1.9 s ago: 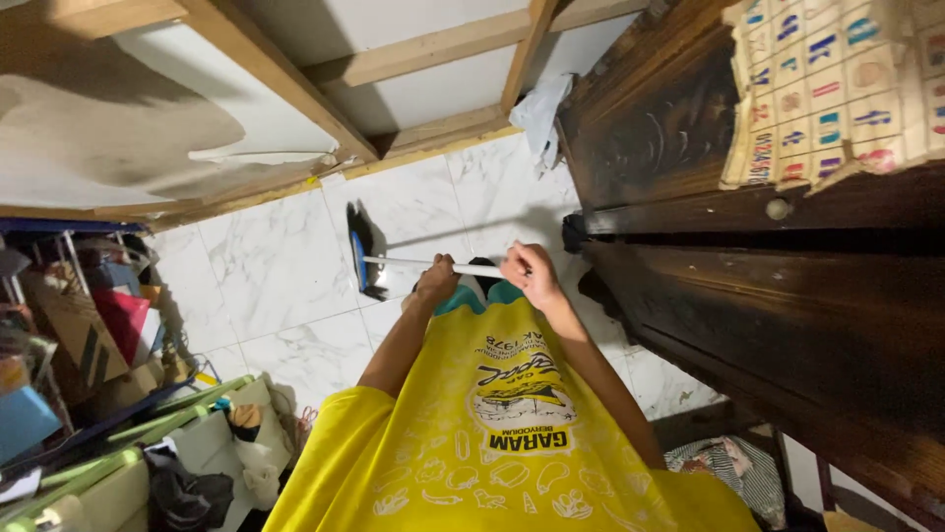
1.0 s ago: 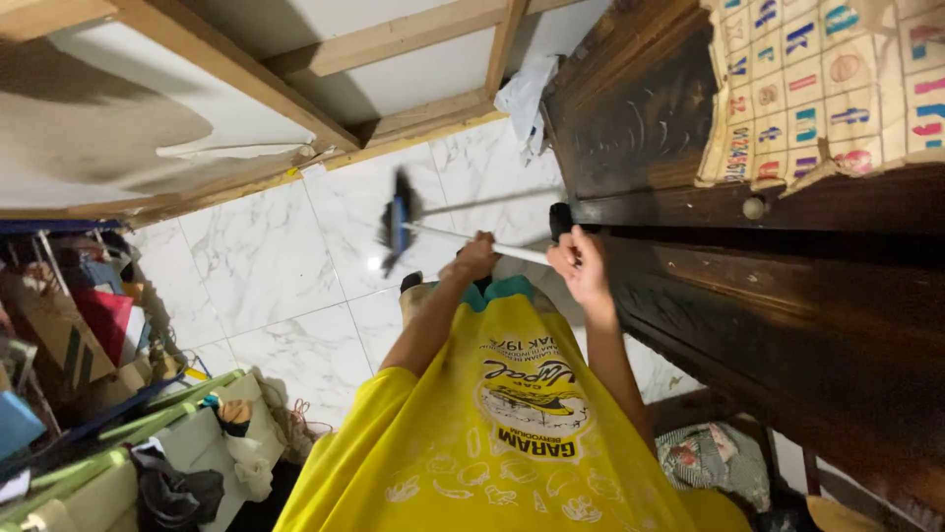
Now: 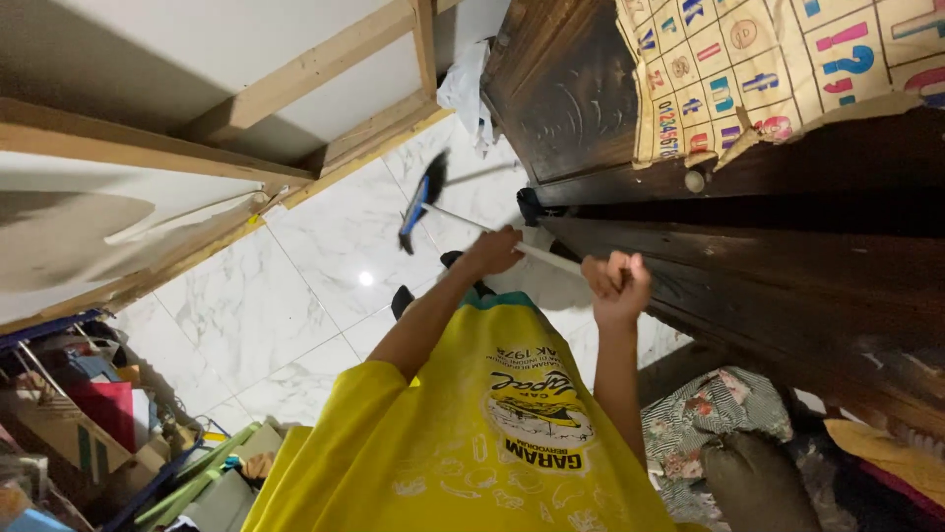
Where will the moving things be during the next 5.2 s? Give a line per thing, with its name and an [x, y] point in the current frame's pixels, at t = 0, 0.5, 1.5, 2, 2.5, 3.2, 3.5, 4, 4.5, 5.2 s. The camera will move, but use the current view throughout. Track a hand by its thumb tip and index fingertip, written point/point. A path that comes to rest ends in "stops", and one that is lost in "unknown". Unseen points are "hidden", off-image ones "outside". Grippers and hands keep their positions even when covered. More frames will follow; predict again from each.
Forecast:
blue broom with white handle: [474, 225] [473, 219] [467, 225] [414, 256] [384, 259] [365, 267] [328, 288] [362, 254] [351, 281] [265, 338]
left hand: [521, 256]/[517, 243] [512, 256]/[510, 239] [520, 249]/[514, 236] [462, 260]/[457, 252] [437, 255]/[431, 248] [420, 251]/[412, 248] [383, 265]/[376, 265] [424, 240]/[415, 234] [409, 264]/[401, 258] [334, 307]/[324, 308]
right hand: [638, 256]/[621, 286] [599, 263]/[595, 296] [631, 240]/[619, 270] [525, 228]/[532, 258] [488, 218]/[489, 249] [425, 254]/[443, 259] [394, 262]/[408, 274] [428, 225]/[443, 239] [412, 247]/[421, 266] [322, 289]/[345, 310]

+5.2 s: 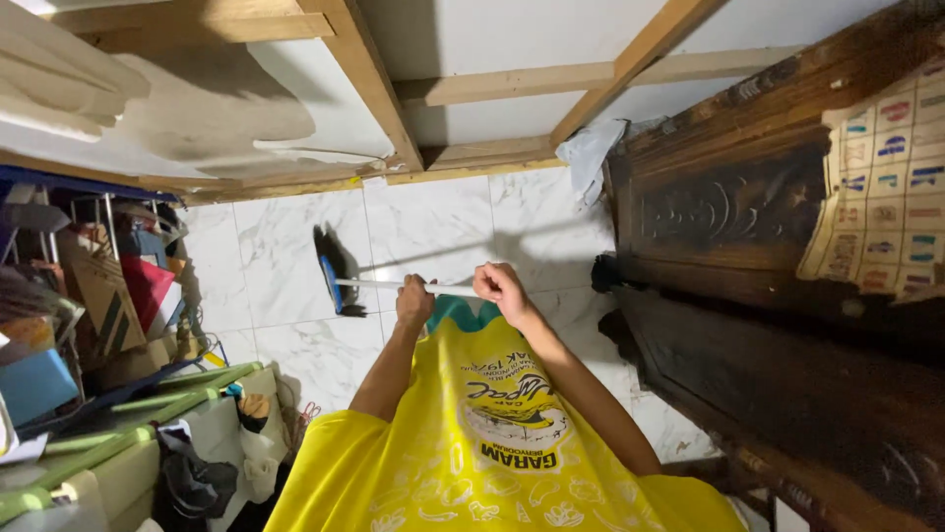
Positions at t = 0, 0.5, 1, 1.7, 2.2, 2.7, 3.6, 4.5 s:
blue broom with white handle: [387, 285] [408, 284] [419, 292] [402, 283] [478, 273] [488, 269] [555, 273] [580, 277]
left hand: [434, 285]/[423, 282] [462, 295]/[452, 285] [466, 301]/[459, 297] [453, 299]/[451, 288] [527, 300]/[523, 290] [519, 290]/[522, 282] [581, 296]/[576, 286] [604, 300]/[597, 292]
right hand: [491, 264]/[495, 291] [560, 264]/[541, 294] [531, 287]/[513, 312] [555, 280]/[530, 295] [672, 303]/[633, 304] [640, 287]/[609, 296] [732, 295]/[703, 293] [770, 308]/[731, 310]

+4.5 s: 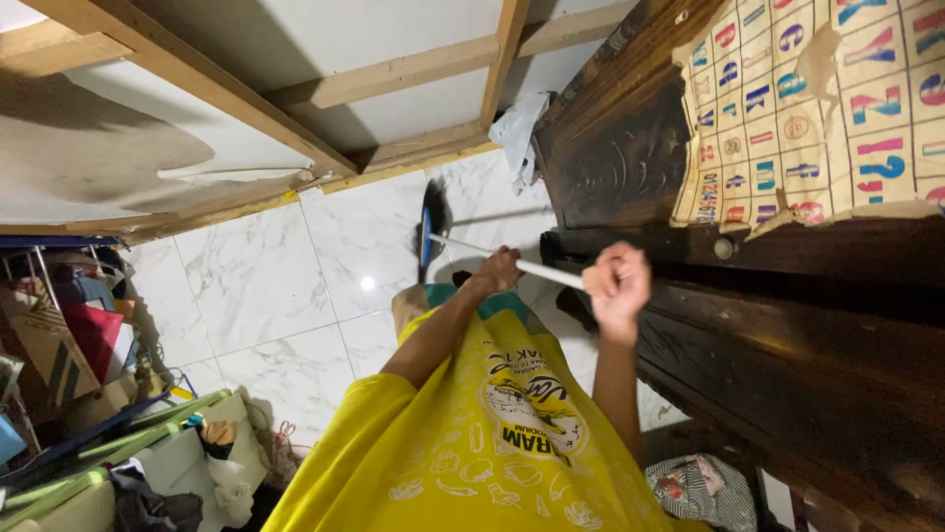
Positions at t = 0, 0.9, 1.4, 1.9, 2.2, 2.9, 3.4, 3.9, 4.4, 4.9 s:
blue broom with white handle: [480, 251] [459, 253] [390, 270] [380, 269] [343, 302] [293, 302] [358, 278] [323, 298] [372, 273] [395, 266]
left hand: [526, 272]/[520, 265] [501, 268]/[497, 259] [431, 277]/[435, 269] [436, 274]/[431, 263] [400, 300]/[397, 292] [362, 307]/[357, 296] [426, 287]/[420, 275] [383, 294]/[381, 284] [438, 270]/[424, 266] [451, 274]/[446, 263]
right hand: [641, 251]/[605, 259] [611, 245]/[579, 253] [474, 261]/[480, 287] [498, 247]/[485, 271] [432, 273]/[429, 302] [400, 281]/[392, 305] [473, 267]/[455, 297] [413, 264]/[420, 290] [499, 225]/[481, 256] [473, 247]/[480, 278]

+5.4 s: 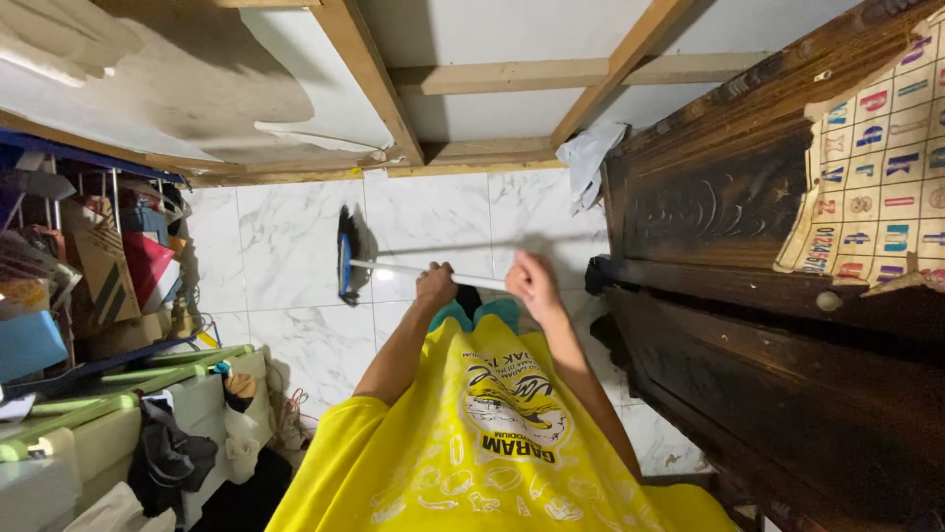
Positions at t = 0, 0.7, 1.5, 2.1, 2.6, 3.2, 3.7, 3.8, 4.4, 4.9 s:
blue broom with white handle: [406, 270] [395, 275] [360, 270] [363, 277] [339, 278] [428, 249] [498, 254] [508, 251] [486, 253] [477, 244]
left hand: [455, 281]/[451, 270] [448, 284]/[437, 271] [428, 280]/[424, 270] [415, 288]/[414, 279] [405, 282]/[398, 272] [483, 264]/[476, 255] [539, 276]/[532, 268] [557, 272]/[549, 264] [516, 272]/[512, 263] [511, 267]/[507, 257]
right hand: [527, 247]/[529, 274] [474, 243]/[477, 273] [449, 256]/[446, 288] [408, 269]/[410, 297] [430, 265]/[430, 292] [549, 238]/[547, 271] [625, 255]/[621, 286] [657, 251]/[647, 282] [593, 247]/[594, 276] [605, 243]/[606, 270]

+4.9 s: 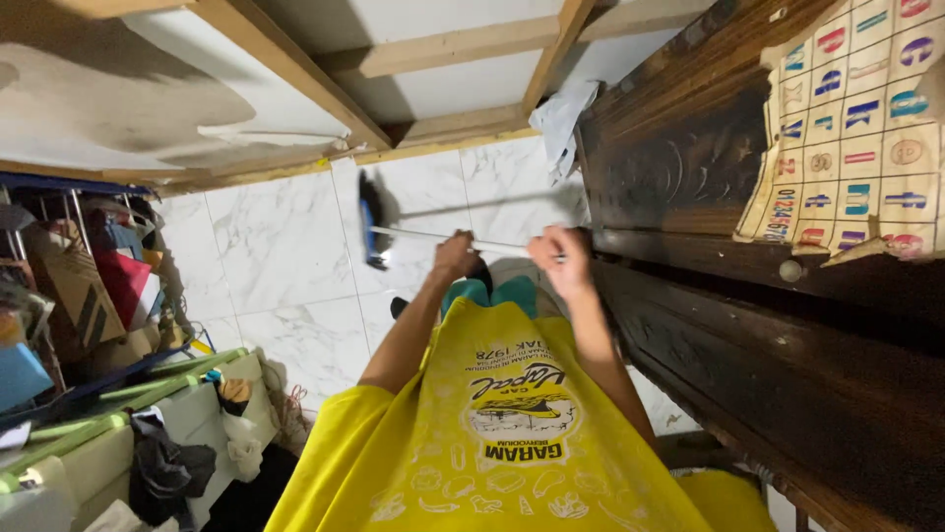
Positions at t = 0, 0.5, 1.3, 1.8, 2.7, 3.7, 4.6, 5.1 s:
blue broom with white handle: [430, 236] [465, 229] [484, 217] [448, 227] [498, 224] [545, 223] [482, 207] [462, 225]
left hand: [476, 253]/[472, 242] [516, 243]/[509, 233] [535, 237]/[530, 229] [496, 245]/[493, 237] [537, 250]/[538, 243] [573, 266]/[579, 259] [530, 229]/[526, 227] [508, 238]/[502, 234]
right hand: [555, 226]/[559, 254] [593, 223]/[591, 255] [602, 217]/[605, 249] [574, 221]/[578, 255] [627, 248]/[610, 279] [709, 303]/[677, 320] [635, 228]/[622, 258] [541, 226]/[549, 257]

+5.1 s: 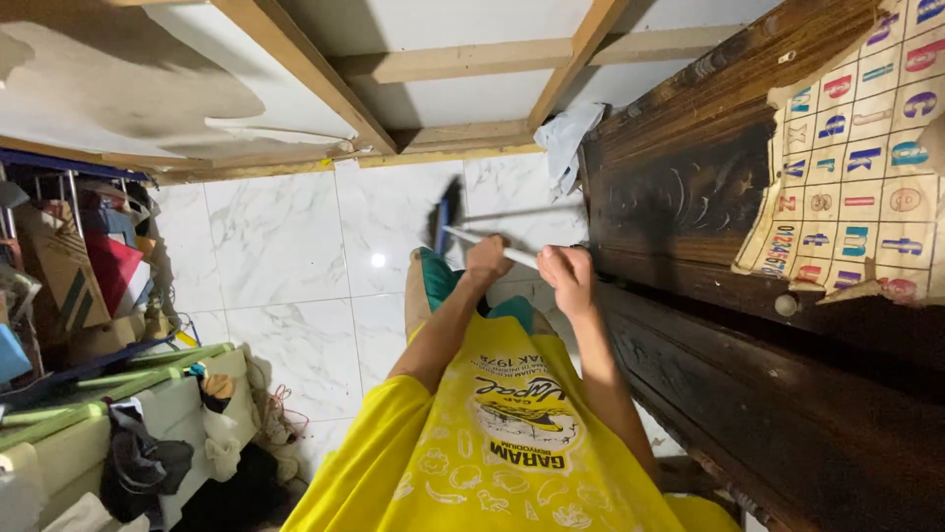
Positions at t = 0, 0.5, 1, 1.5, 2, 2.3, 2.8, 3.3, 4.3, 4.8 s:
blue broom with white handle: [471, 238] [427, 242] [459, 239] [452, 250] [432, 239] [444, 246] [441, 241] [471, 250] [482, 231] [504, 243]
left hand: [513, 254]/[507, 250] [479, 242]/[465, 249] [510, 256]/[498, 246] [493, 261]/[492, 258] [478, 250]/[477, 246] [489, 255]/[486, 248] [493, 252]/[488, 249] [516, 256]/[512, 254] [530, 248]/[522, 251] [540, 263]/[534, 263]
right hand: [552, 247]/[557, 278] [502, 244]/[500, 253] [560, 244]/[553, 267] [532, 251]/[525, 262] [577, 226]/[548, 252] [603, 236]/[562, 258] [629, 236]/[579, 255] [641, 235]/[598, 263] [650, 253]/[636, 280] [627, 266]/[622, 296]

